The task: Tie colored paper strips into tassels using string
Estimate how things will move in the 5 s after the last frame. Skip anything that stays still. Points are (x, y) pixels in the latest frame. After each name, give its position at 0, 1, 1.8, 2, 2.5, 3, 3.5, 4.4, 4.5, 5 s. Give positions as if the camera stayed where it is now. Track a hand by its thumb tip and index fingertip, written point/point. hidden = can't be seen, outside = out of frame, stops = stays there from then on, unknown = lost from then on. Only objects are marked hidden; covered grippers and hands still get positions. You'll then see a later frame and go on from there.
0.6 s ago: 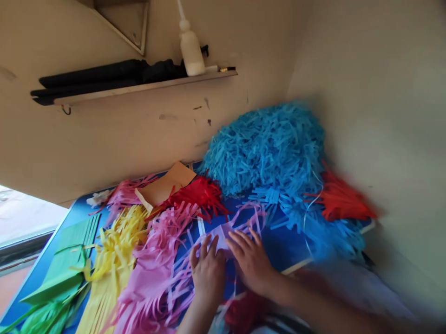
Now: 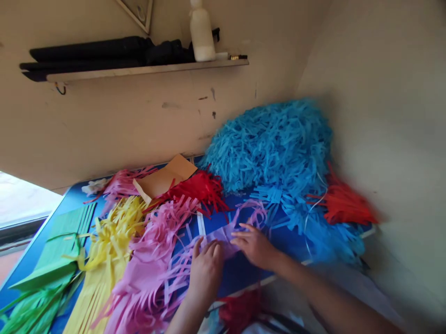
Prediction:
left hand: (217, 252)/(227, 245) (216, 252)/(219, 252) (216, 242)/(216, 251) (216, 243)/(215, 249) (222, 259)/(229, 251) (212, 250)/(222, 250) (215, 241)/(213, 250) (224, 244)/(227, 239) (221, 241)/(226, 240) (212, 243)/(213, 246)
right hand: (237, 246)/(224, 245) (238, 239)/(238, 243) (236, 233)/(242, 239) (235, 233)/(242, 239) (244, 250)/(235, 247) (239, 239)/(237, 239) (238, 229)/(243, 233) (230, 233)/(233, 233) (230, 234)/(233, 232) (240, 230)/(242, 230)

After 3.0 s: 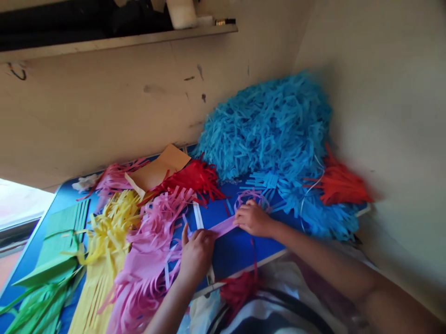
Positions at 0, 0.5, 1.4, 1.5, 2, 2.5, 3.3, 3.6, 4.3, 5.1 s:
pink fringed paper sheet: (223, 227) (223, 226) (223, 223) (223, 223) (223, 224) (224, 222) (223, 220) (226, 221) (227, 221) (226, 238)
left hand: (209, 238)/(218, 237) (211, 230)/(210, 238) (220, 231)/(223, 226) (218, 229)/(222, 227) (209, 232)/(210, 234) (210, 226)/(208, 233) (219, 222)/(221, 223) (215, 227)/(219, 228) (213, 225)/(219, 222) (216, 233)/(224, 234)
right hand: (235, 226)/(234, 226) (234, 217)/(239, 219) (226, 221)/(230, 220) (226, 222)/(229, 220) (236, 217)/(238, 217) (237, 212)/(240, 214) (225, 220)/(227, 218) (232, 218)/(234, 220) (237, 214)/(240, 213) (221, 234)/(223, 235)

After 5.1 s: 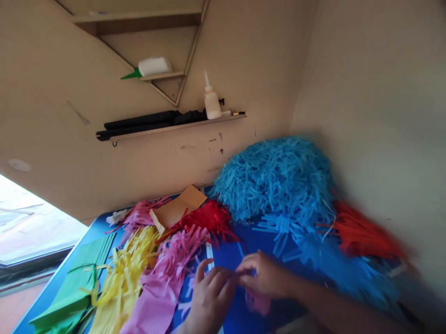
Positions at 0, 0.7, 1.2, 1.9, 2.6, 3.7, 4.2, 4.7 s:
pink fringed paper sheet: (240, 281) (242, 294) (239, 303) (231, 311) (237, 323) (235, 323) (237, 322) (239, 324)
left hand: (231, 274)/(239, 276) (232, 273)/(237, 277) (236, 291)/(239, 289) (229, 272)/(230, 280) (239, 277)/(243, 280) (240, 279)/(242, 280) (238, 280)/(242, 279) (240, 282)/(245, 284)
right hand: (236, 276)/(237, 279) (236, 279)/(243, 287) (235, 287)/(239, 287) (247, 240)/(244, 240) (245, 276)/(243, 273) (246, 273)/(243, 274) (246, 273)/(242, 269) (248, 277)/(244, 271)

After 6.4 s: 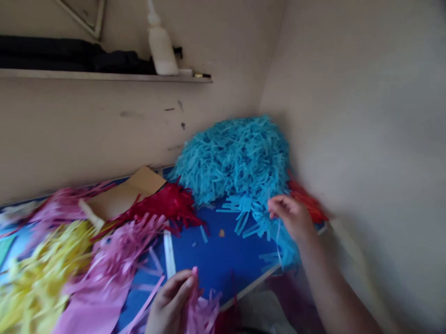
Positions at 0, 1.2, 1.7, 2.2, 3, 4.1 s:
pink fringed paper sheet: (201, 308) outside outside outside stops
white string: (278, 239) (243, 256) (240, 298) hidden hidden hidden
left hand: (193, 281)/(192, 278) (198, 308)/(198, 310) (213, 329)/outside (35, 333)/(56, 318) outside/(4, 315) outside

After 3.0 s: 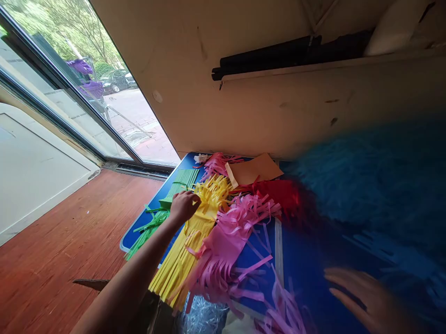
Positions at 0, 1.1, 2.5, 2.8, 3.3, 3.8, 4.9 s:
yellow fringed paper sheet: hidden hidden (202, 210) (198, 216) (195, 215) hidden (335, 269)
left hand: (198, 200)/(199, 200) (199, 177)/(199, 172) (202, 205)/(198, 201) (196, 218)/(190, 211) (191, 227)/(184, 216) unknown
right hand: (331, 289)/(322, 275) (223, 250)/(219, 239) (200, 245)/(198, 227) (200, 249)/(198, 228) (202, 242)/(200, 223) (211, 239)/(210, 233) (436, 270)/(404, 251)

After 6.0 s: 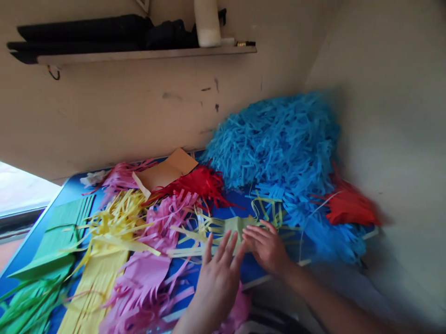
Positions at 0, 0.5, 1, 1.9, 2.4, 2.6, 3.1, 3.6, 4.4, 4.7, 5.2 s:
yellow fringed paper sheet: (236, 232) (235, 241) (237, 242) (239, 238) (239, 235) (238, 236) (239, 234) (236, 234) (238, 232) (235, 234) (234, 234)
left hand: (233, 264)/(244, 244) (225, 257)/(227, 253) (222, 238)/(221, 248) (231, 255)/(233, 248) (227, 245)/(230, 244) (227, 244)/(231, 244) (226, 244)/(231, 246) (224, 235)/(221, 248) (233, 244)/(232, 241) (228, 239)/(231, 241) (220, 241)/(220, 244)
right hand: (251, 243)/(241, 240) (251, 240)/(251, 245) (247, 230)/(256, 238) (253, 250)/(244, 246) (251, 246)/(247, 231) (249, 242)/(247, 234) (250, 238)/(251, 235) (248, 228)/(253, 231) (246, 231)/(248, 234) (242, 237)/(240, 233) (249, 228)/(251, 228)

